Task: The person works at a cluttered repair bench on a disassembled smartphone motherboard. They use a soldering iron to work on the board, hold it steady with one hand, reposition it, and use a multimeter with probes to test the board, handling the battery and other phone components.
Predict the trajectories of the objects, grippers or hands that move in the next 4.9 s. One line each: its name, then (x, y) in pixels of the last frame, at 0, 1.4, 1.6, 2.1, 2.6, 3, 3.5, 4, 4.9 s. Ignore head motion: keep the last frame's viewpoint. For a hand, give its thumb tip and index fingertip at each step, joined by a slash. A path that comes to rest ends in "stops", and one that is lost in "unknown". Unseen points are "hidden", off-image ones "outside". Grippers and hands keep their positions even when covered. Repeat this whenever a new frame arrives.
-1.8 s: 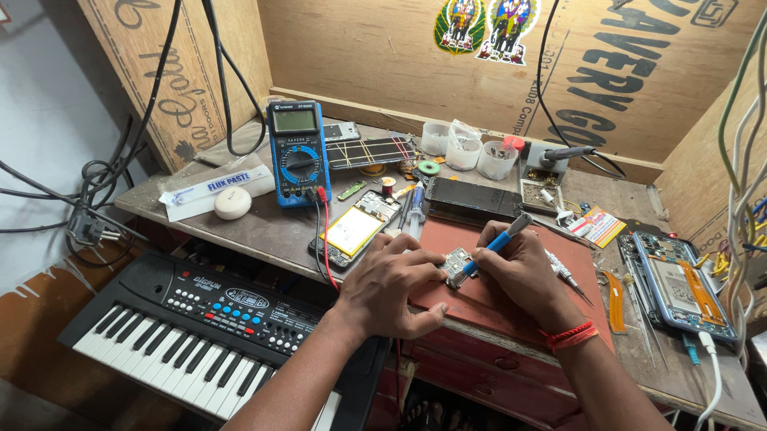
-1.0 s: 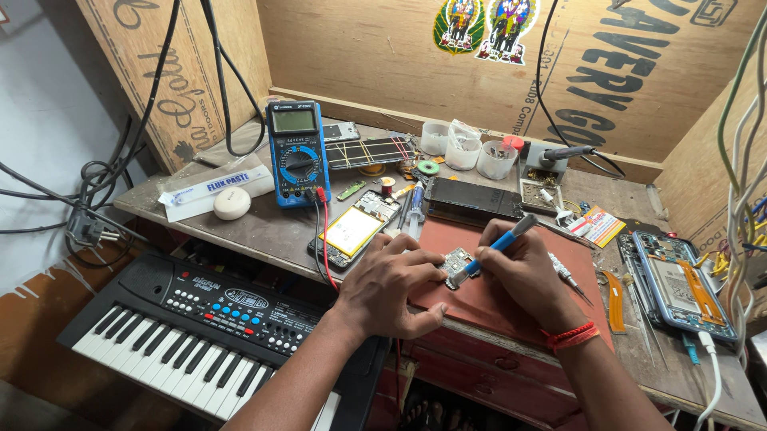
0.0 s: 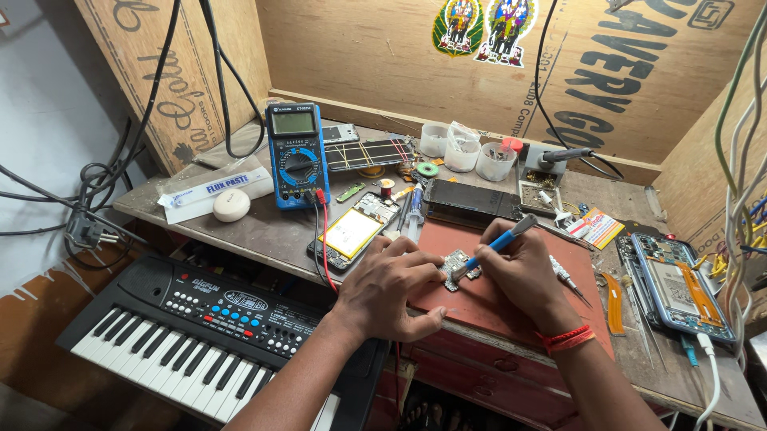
blue-handled cleaning brush: (494, 248) (490, 237) (484, 240) (484, 244) (479, 247) (490, 242) (485, 244) (489, 245) (498, 231)
left hand: (441, 316)/(436, 279) (438, 313)/(438, 281) (438, 312)/(439, 281) (438, 312)/(440, 280) (438, 311)/(439, 280) (439, 312)/(441, 280) (439, 312)/(440, 282) (438, 313)/(440, 280) (437, 305)/(435, 260)
right hand: (478, 249)/(483, 254) (475, 240)/(478, 238) (469, 247)/(470, 244) (469, 249)/(468, 245) (468, 255)/(464, 249) (472, 247)/(474, 246) (472, 251)/(472, 249) (471, 248)/(472, 251) (478, 231)/(477, 215)

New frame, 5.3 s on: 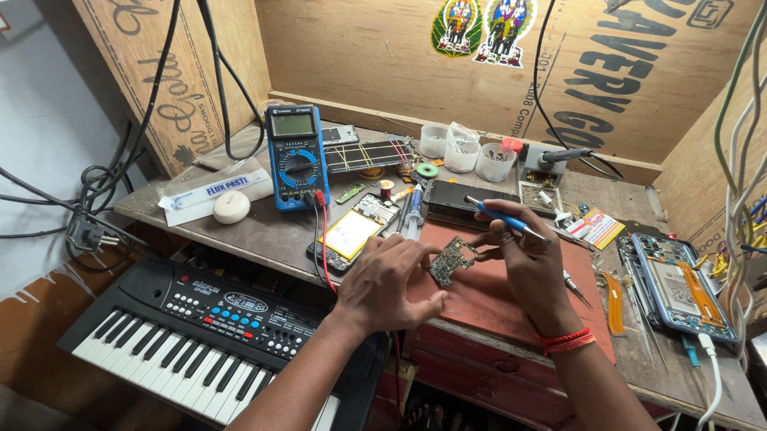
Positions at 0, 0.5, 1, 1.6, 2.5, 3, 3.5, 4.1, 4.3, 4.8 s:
blue-handled cleaning brush: (505, 219) (494, 228) (510, 222) (507, 222) (476, 245) (481, 243) stops
left hand: (440, 299)/(438, 253) (426, 269)/(431, 244) (424, 258)/(427, 241) (432, 275)/(431, 258) (433, 292)/(433, 278) stops
right hand: (493, 222)/(485, 204) (480, 234)/(471, 210) (495, 220)/(492, 203) (494, 221)/(489, 208) (466, 250)/(460, 241) (466, 247)/(461, 239) stops

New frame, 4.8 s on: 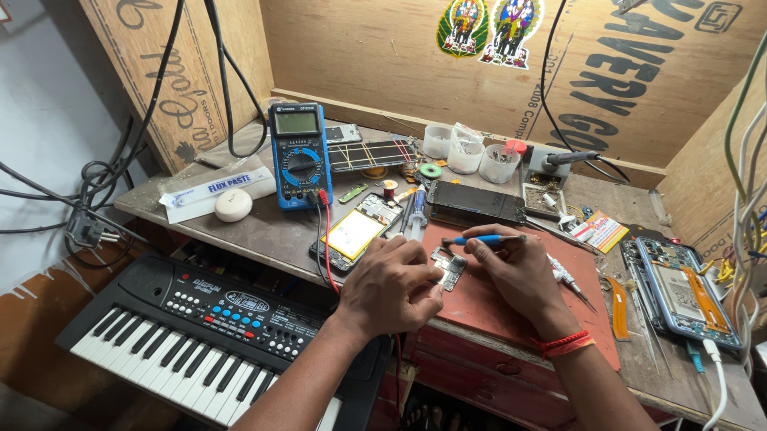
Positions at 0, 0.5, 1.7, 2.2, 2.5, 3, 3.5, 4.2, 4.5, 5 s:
blue-handled cleaning brush: (484, 241) (488, 241) (509, 240) (497, 245) (488, 248) (479, 247) (490, 248) (482, 245) (489, 245) (491, 248)
right hand: (472, 244)/(465, 237) (473, 241)/(471, 238) (494, 236)/(496, 245) (479, 244)/(481, 250) (472, 249)/(472, 251) (463, 251)/(454, 246) (471, 247)/(464, 248) (470, 251)/(459, 247) (472, 247)/(465, 245) (472, 250)/(467, 251)

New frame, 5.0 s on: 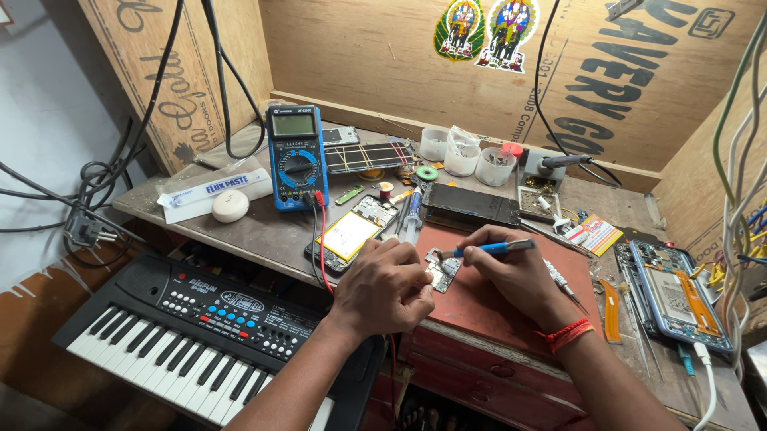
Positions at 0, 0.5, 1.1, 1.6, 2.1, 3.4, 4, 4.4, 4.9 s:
blue-handled cleaning brush: (487, 250) (488, 251) (485, 256) (501, 258) (496, 260) (501, 257) (502, 256) (507, 255) (493, 271)
right hand: (468, 252)/(463, 254) (468, 254)/(466, 257) (466, 260)/(462, 262) (475, 262)/(477, 265) (473, 264)/(475, 268) (477, 255)/(479, 259) (479, 257)/(481, 260) (482, 255)/(485, 259) (470, 273)/(475, 275)

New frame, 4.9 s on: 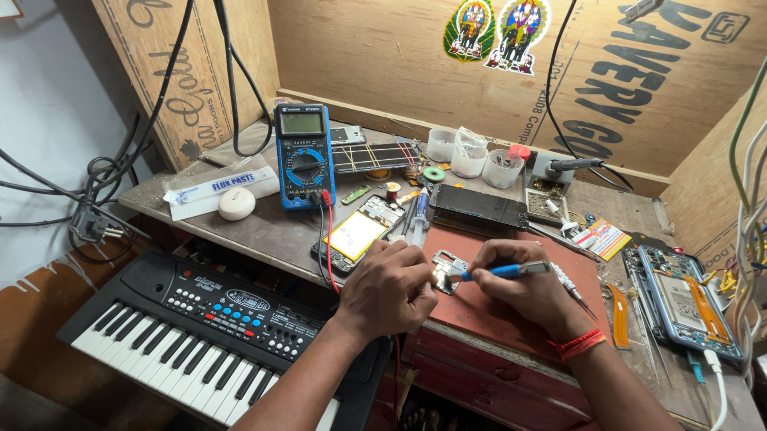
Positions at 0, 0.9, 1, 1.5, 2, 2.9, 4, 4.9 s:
blue-handled cleaning brush: (499, 273) (496, 279) (507, 277) (503, 274) (508, 262) (494, 264) (503, 261) (480, 271)
left hand: (425, 283)/(425, 286) (425, 286)/(423, 289) (424, 285)/(423, 288) (424, 285)/(422, 289) (416, 276)/(424, 263) (413, 269)/(419, 249) (414, 273)/(423, 252) (412, 268)/(421, 241)
right hand: (475, 275)/(480, 277) (478, 281)/(481, 285) (480, 277)/(489, 280) (480, 275)/(485, 277) (485, 260)/(490, 266) (475, 265)/(475, 266) (483, 260)/(485, 262) (461, 272)/(461, 276)

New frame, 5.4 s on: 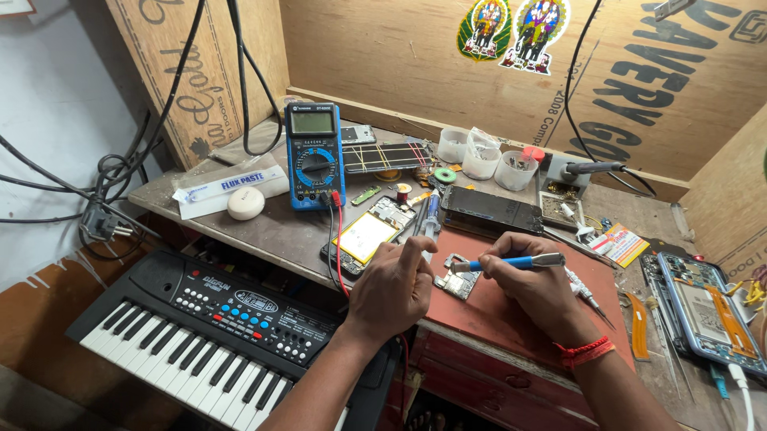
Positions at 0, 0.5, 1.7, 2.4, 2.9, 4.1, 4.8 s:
left hand: (420, 270)/(431, 247) (420, 271)/(428, 250) (426, 272)/(438, 271) stops
right hand: (481, 258)/(484, 264) (476, 265)/(476, 267) (478, 262)/(480, 265) (478, 259)/(481, 266) (483, 254)/(484, 261) (489, 261)/(495, 267) (476, 275)/(484, 278)

